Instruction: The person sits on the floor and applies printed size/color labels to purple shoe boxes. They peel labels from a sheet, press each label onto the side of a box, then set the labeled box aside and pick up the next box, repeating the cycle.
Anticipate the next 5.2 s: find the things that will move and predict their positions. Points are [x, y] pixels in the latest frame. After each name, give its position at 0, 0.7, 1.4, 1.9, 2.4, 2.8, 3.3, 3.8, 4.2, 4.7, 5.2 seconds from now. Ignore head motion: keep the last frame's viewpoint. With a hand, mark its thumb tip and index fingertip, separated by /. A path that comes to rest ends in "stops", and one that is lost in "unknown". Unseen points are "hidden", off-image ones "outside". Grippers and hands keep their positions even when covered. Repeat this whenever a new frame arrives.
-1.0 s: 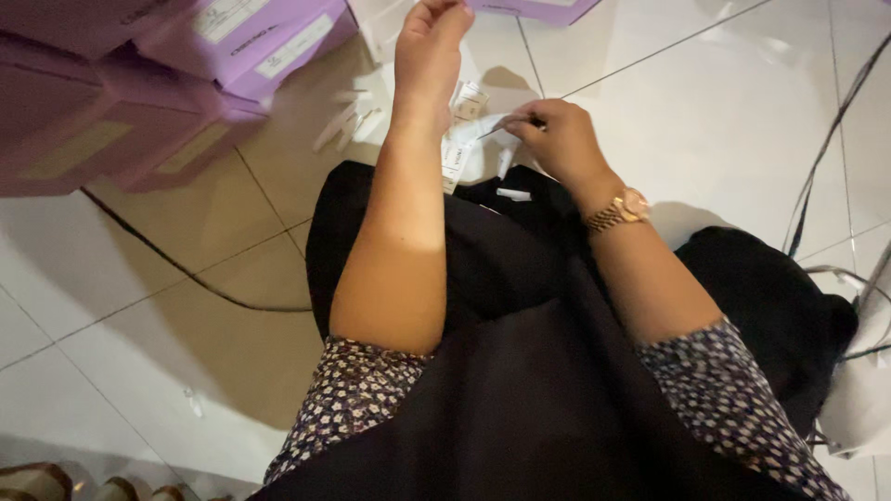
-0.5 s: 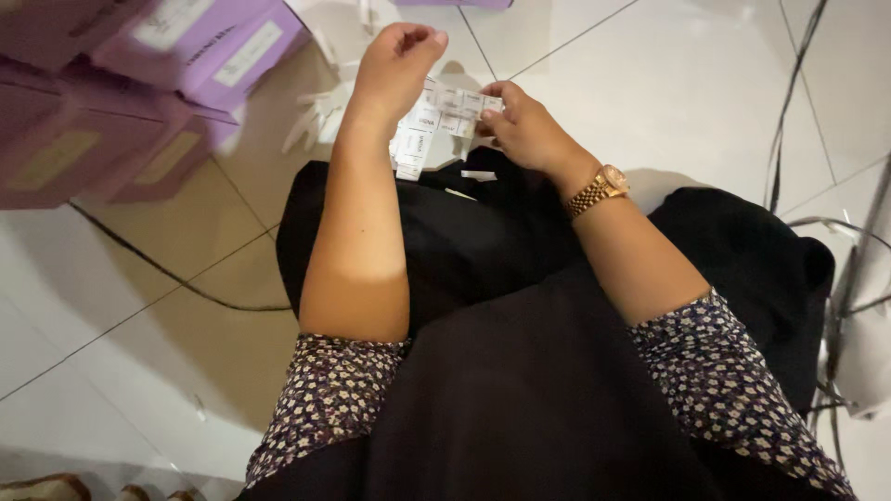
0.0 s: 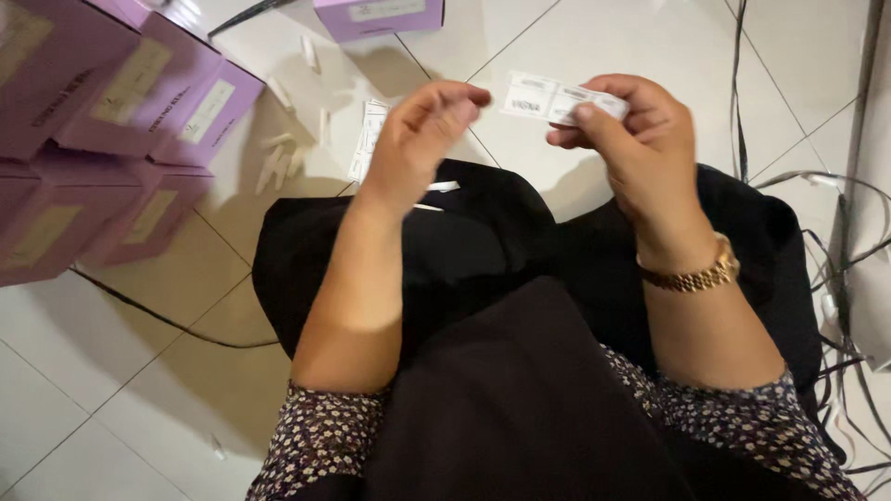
white printed size/color label: [564, 102] [573, 135] [546, 129] [519, 135] [532, 139] [657, 52] [588, 82] [506, 118] [491, 122] [295, 25] outside
left hand: [464, 112]/[481, 102] [501, 163]/[502, 159] [506, 165]/[510, 166] [502, 152]/[507, 153] [495, 152]/[495, 149] [468, 187]/[460, 180] [533, 143]/[520, 149] [499, 118]/[497, 131] [481, 121]/[473, 139] [291, 48]/[281, 53] [275, 22]/[266, 28]
right hand: [584, 110]/[581, 95] [593, 126]/[588, 114] [560, 119]/[587, 65] [518, 162]/[524, 143] [562, 115]/[561, 120] [709, 57]/[704, 71] [611, 86]/[612, 92] [518, 131]/[513, 128] [499, 131]/[495, 132] [442, 56]/outside [429, 40]/outside

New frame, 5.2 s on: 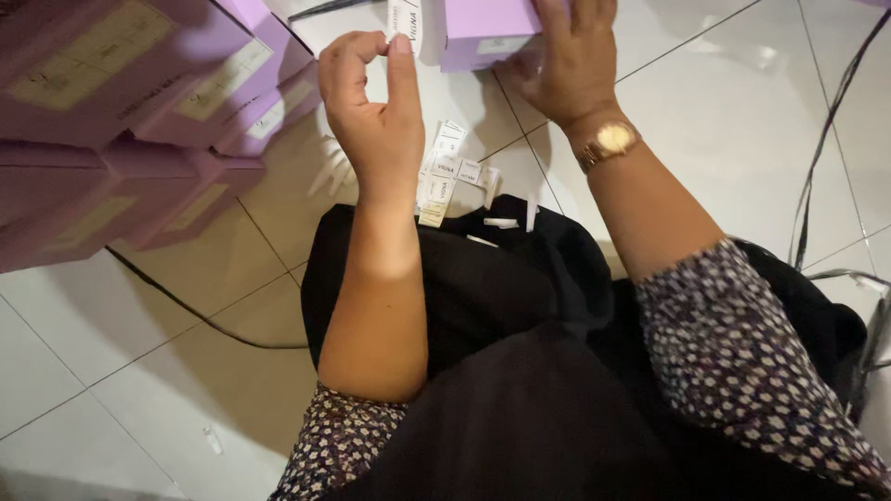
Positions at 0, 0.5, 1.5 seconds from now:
white printed size/color label: [404, 21] [442, 63] [834, 200]
purple shoe box: [493, 31] [747, 254] outside
left hand: [401, 44]/[389, 47] [395, 96]/[398, 79] [741, 195]/[726, 190]
right hand: [523, 69]/outside [737, 250]/[862, 176] outside

